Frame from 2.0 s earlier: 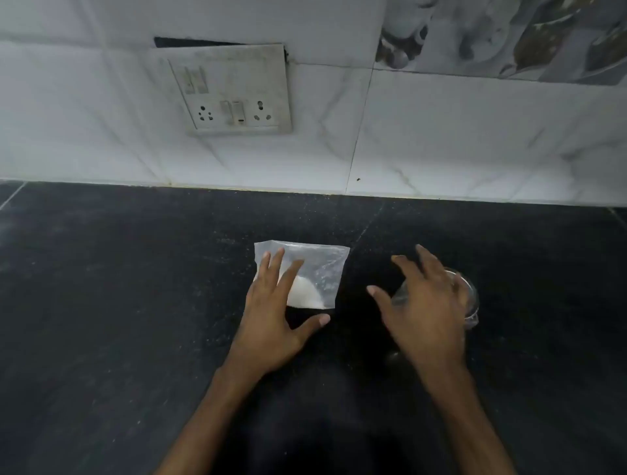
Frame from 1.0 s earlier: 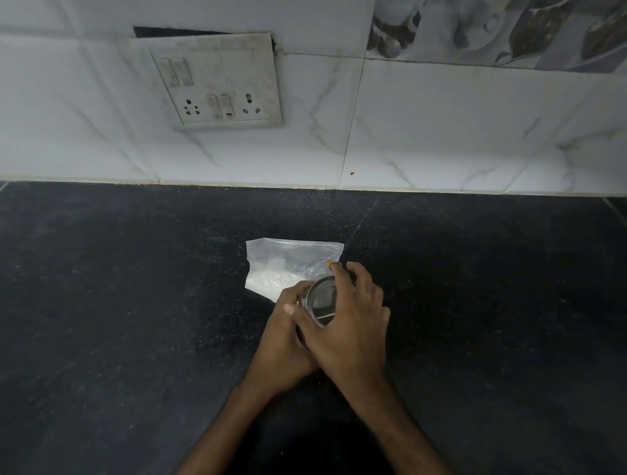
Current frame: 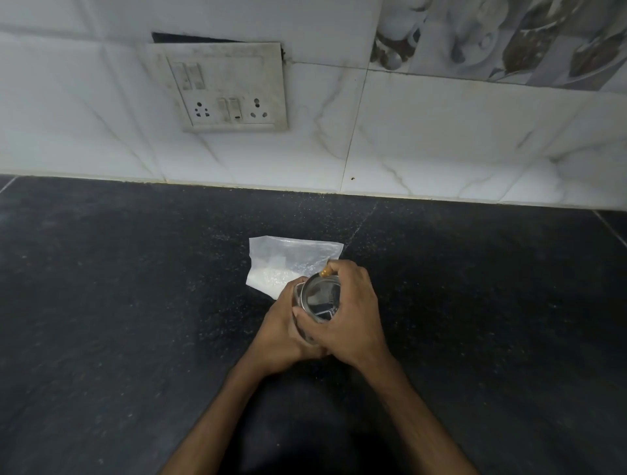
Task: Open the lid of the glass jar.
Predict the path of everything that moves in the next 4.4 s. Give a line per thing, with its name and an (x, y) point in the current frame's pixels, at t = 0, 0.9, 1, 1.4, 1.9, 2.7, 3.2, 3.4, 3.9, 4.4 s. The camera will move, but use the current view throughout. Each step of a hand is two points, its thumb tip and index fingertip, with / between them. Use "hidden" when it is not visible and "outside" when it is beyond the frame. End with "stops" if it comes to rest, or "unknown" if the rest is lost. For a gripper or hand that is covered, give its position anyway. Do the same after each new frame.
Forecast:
right hand: (296, 309)/(322, 265) (304, 315)/(295, 283) (305, 310)/(296, 275) (296, 315)/(294, 272) (303, 303)/(306, 271) (300, 317)/(296, 276) (301, 320)/(294, 271) (300, 304)/(311, 270) (323, 299)/(317, 272) (299, 302)/(319, 258)

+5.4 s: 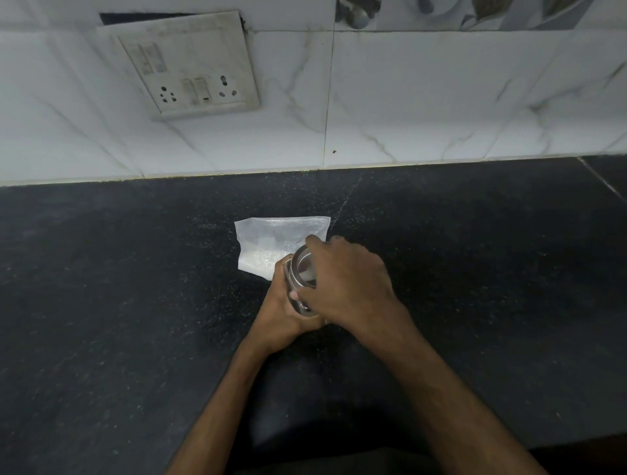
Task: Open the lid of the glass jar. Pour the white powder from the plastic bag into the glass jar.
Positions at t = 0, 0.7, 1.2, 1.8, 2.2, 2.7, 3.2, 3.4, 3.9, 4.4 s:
clear square glass jar: (308, 288) (305, 289) (303, 290) (315, 286) (315, 284) (314, 281) (301, 262) (303, 257) (315, 231) (315, 231)
round metal jar lid: (315, 268) (310, 269) (302, 268) (402, 279) (405, 291) (407, 269) stops
zip bag of white powder: (280, 245) (280, 245) (280, 245) (280, 245) (280, 245) (280, 245) (280, 245) (280, 245) (281, 236) (280, 215)
left hand: (330, 318)/(307, 256) (333, 320)/(307, 261) (332, 318)/(307, 263) (328, 320)/(306, 259) (329, 320)/(306, 258) (331, 318)/(306, 257) (284, 282)/(280, 239) (244, 218)/(223, 213) (244, 198)/(234, 213) (247, 199)/(255, 204)
right hand: (289, 286)/(305, 233) (303, 305)/(280, 251) (299, 302)/(265, 233) (383, 297)/(412, 303) (384, 309)/(407, 314) (344, 259)/(348, 242) (299, 310)/(313, 240) (294, 310)/(312, 240) (358, 207)/(354, 226) (314, 200)/(319, 206)

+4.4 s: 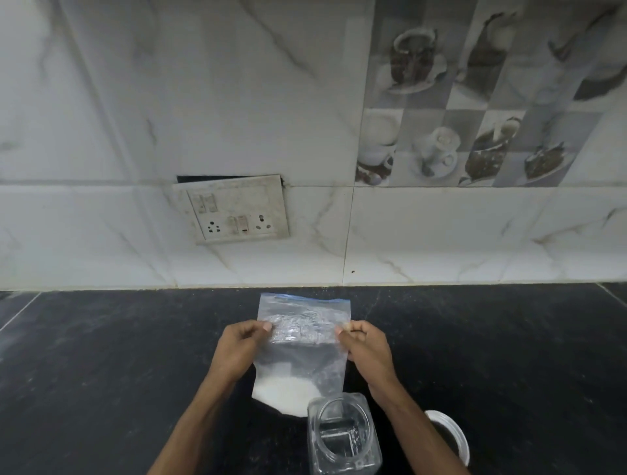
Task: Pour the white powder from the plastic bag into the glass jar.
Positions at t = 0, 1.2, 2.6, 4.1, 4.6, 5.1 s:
zip bag of white powder: (302, 356) (283, 335) (347, 353) (335, 337) (334, 340) (320, 353)
left hand: (270, 326)/(277, 332) (276, 264)/(289, 250) (315, 295)/(311, 275) (363, 277)/(358, 266) (349, 270)/(356, 260) (316, 279)/(320, 263)
right hand: (334, 329)/(339, 335) (287, 267)/(286, 249) (349, 265)/(343, 239) (403, 379)/(395, 356) (396, 373)/(404, 332) (388, 368)/(400, 342)

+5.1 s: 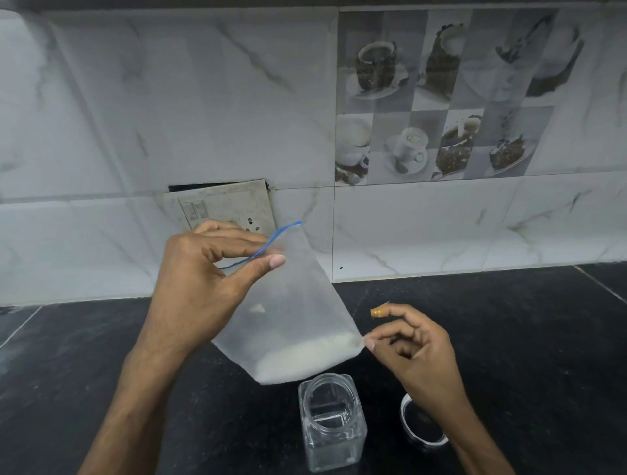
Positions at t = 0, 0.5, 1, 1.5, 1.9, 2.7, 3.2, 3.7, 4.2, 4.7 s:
zip bag of white powder: (284, 309) (282, 311) (275, 306) (265, 316) (260, 313) (315, 294) (348, 294) (375, 312) (376, 323) (398, 354)
left hand: (287, 258)/(288, 244) (278, 262)/(276, 252) (277, 260)/(278, 247) (273, 267)/(273, 256) (264, 266)/(264, 251) (282, 251)/(284, 245) (317, 252)/(318, 248) (376, 259)/(373, 256) (340, 289)/(341, 277) (341, 342)/(342, 322)
right hand: (364, 342)/(372, 317) (372, 334)/(374, 313) (339, 340)/(344, 308) (365, 314)/(379, 298) (325, 350)/(333, 303) (395, 283)/(413, 276) (432, 275)/(447, 265) (433, 348)/(420, 339) (458, 292)/(459, 299) (480, 309)/(477, 310)

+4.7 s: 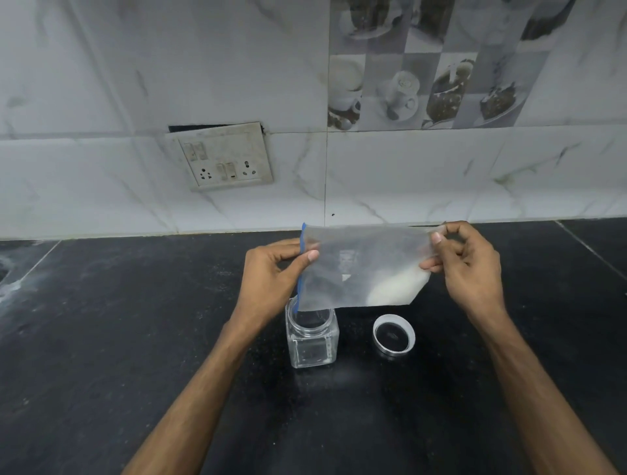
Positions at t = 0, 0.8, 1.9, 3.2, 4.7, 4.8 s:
zip bag of white powder: (363, 266) (348, 277) (337, 288) (330, 273) stops
left hand: (315, 254)/(317, 238) (299, 290)/(298, 265) (289, 302)/(285, 286) (285, 300)/(286, 283) (290, 305)/(290, 281) (289, 305)/(290, 282)
right hand: (436, 233)/(434, 235) (417, 242)/(417, 241) (401, 255)/(395, 246) (389, 250)/(395, 224) stops

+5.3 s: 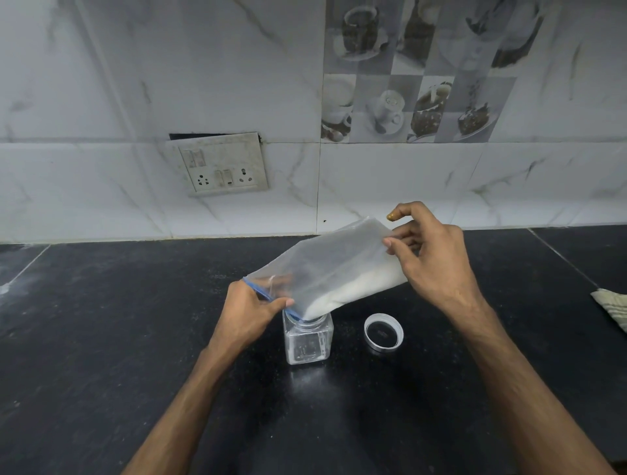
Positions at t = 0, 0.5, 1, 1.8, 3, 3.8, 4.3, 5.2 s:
right hand: (385, 240)/(388, 219) (386, 251)/(385, 224) (383, 242)/(381, 228) (384, 243)/(384, 226) (384, 244)/(382, 232) (387, 248)/(388, 248) (388, 262)/(387, 232) (382, 259)/(386, 238)

